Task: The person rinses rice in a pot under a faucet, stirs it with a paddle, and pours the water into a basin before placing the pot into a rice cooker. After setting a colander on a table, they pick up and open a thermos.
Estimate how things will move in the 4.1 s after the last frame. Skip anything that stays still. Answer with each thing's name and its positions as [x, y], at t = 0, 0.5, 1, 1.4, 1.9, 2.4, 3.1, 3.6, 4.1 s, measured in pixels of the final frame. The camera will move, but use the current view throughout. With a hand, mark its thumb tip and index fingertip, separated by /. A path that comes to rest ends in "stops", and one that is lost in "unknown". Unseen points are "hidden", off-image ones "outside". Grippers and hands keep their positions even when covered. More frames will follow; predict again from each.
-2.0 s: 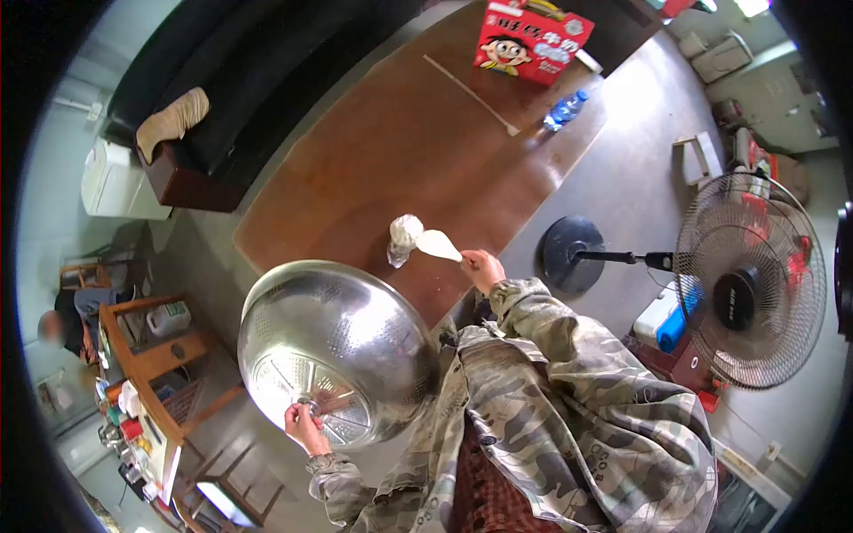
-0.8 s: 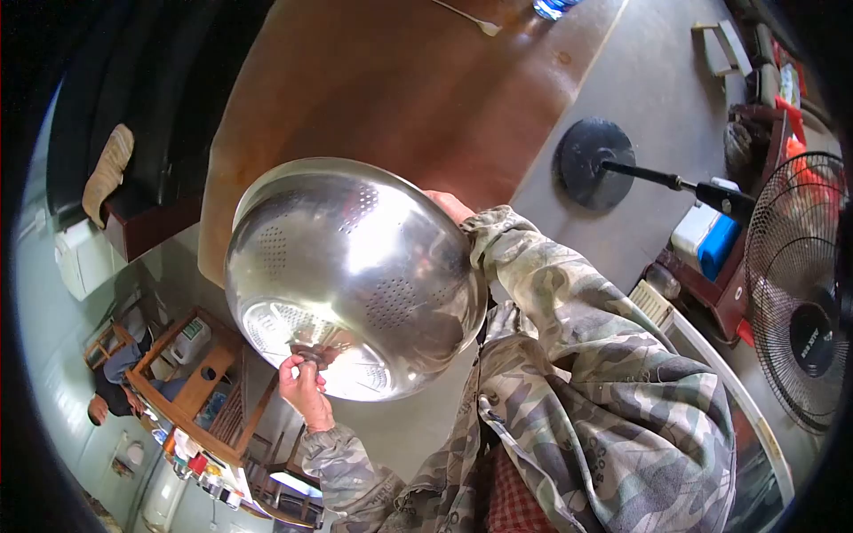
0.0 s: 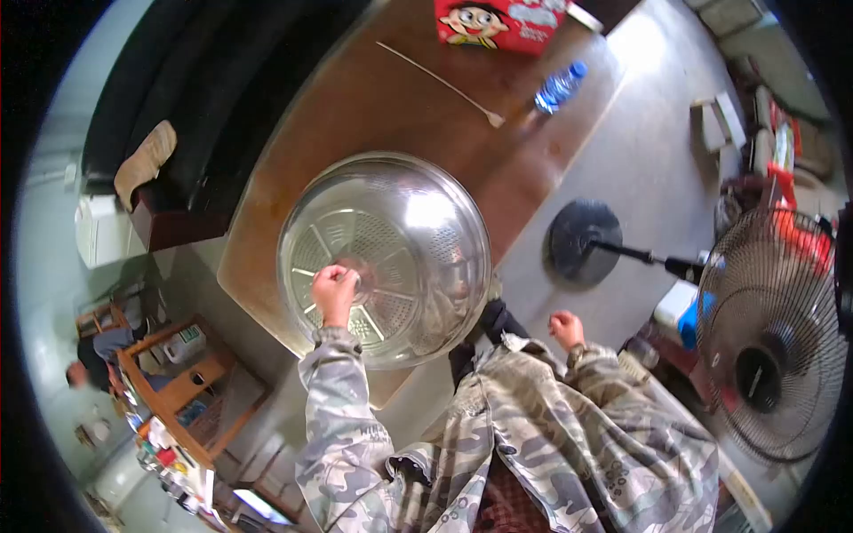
left hand: [346, 274]/[341, 275] [376, 299]/[359, 289] [458, 483]/[449, 472] [470, 517]/[471, 507] outside/[445, 530] outside outside outside outside
right hand: [552, 318]/[549, 316] [556, 302]/[554, 302] [497, 355]/[507, 353] [401, 465]/[402, 459] [357, 490]/[358, 485] outside outside outside outside

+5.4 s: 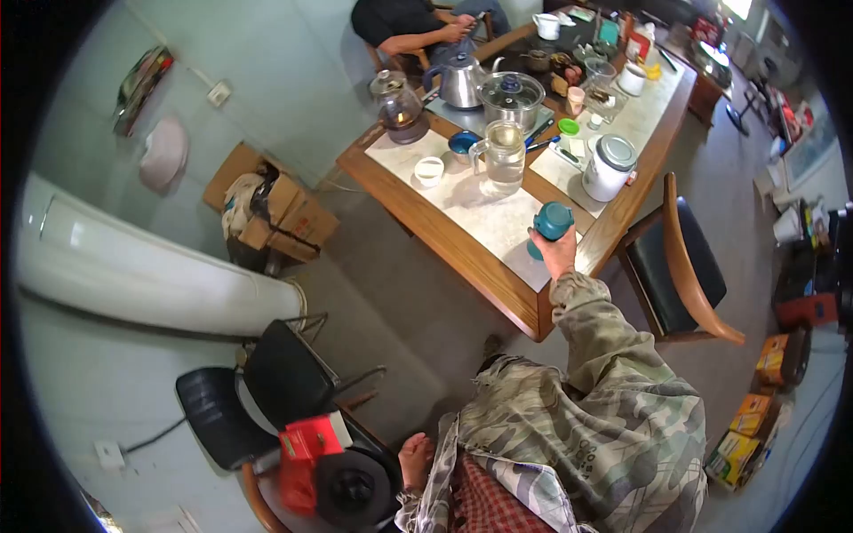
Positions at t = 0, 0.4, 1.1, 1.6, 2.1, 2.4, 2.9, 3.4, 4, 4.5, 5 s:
teal thermos: [549, 229] [548, 241] [570, 375] outside hidden hidden hidden hidden hidden hidden hidden
left hand: [425, 440]/[424, 434] [420, 338]/[416, 323] [527, 396]/[572, 358] [541, 526]/[590, 521] outside outside [611, 531]/outside [597, 527]/[589, 527] outside outside outside
right hand: [530, 233]/[557, 211] [530, 255]/[556, 222] [536, 376]/[600, 365] outside unknown

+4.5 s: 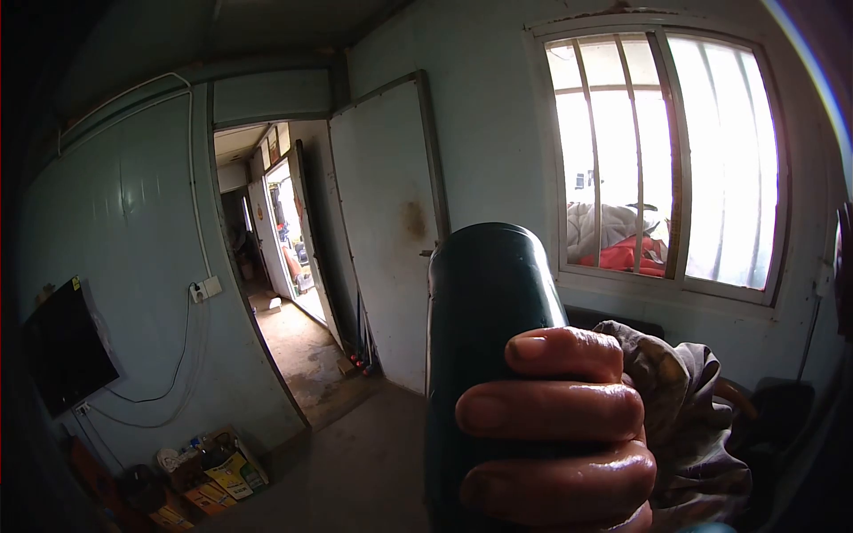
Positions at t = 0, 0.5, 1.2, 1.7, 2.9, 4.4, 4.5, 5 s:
teal thermos: [496, 373] [500, 393] [524, 434] [536, 467] outside outside outside outside
left hand: [460, 506]/[457, 489] [452, 503]/[449, 485] [445, 505]/[443, 487] [443, 506]/[442, 489] [434, 513]/[438, 497] [421, 528]/[427, 512] [423, 528]/[429, 511] outside/[437, 520]

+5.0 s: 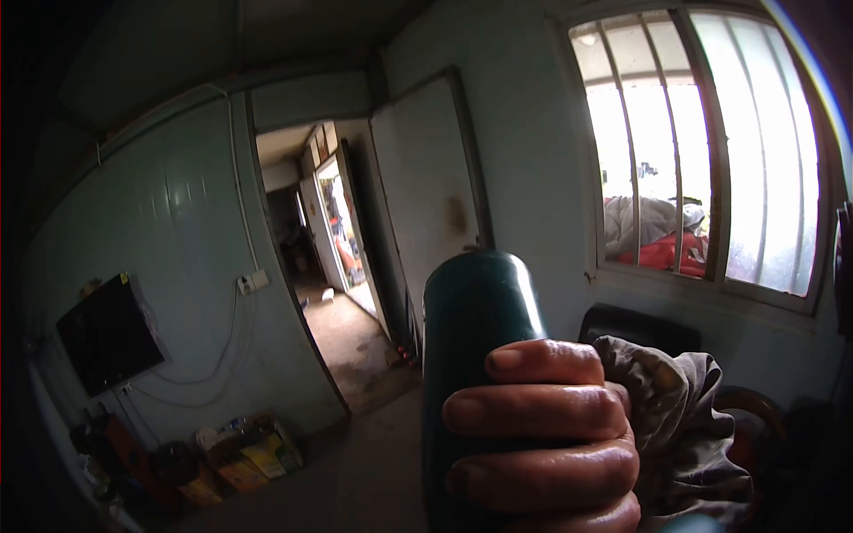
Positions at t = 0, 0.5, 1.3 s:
teal thermos: [485, 386] [558, 500] outside
left hand: [455, 501]/[462, 487] [498, 495]/[506, 479] outside
right hand: outside/[486, 522] [591, 515]/[551, 477] outside

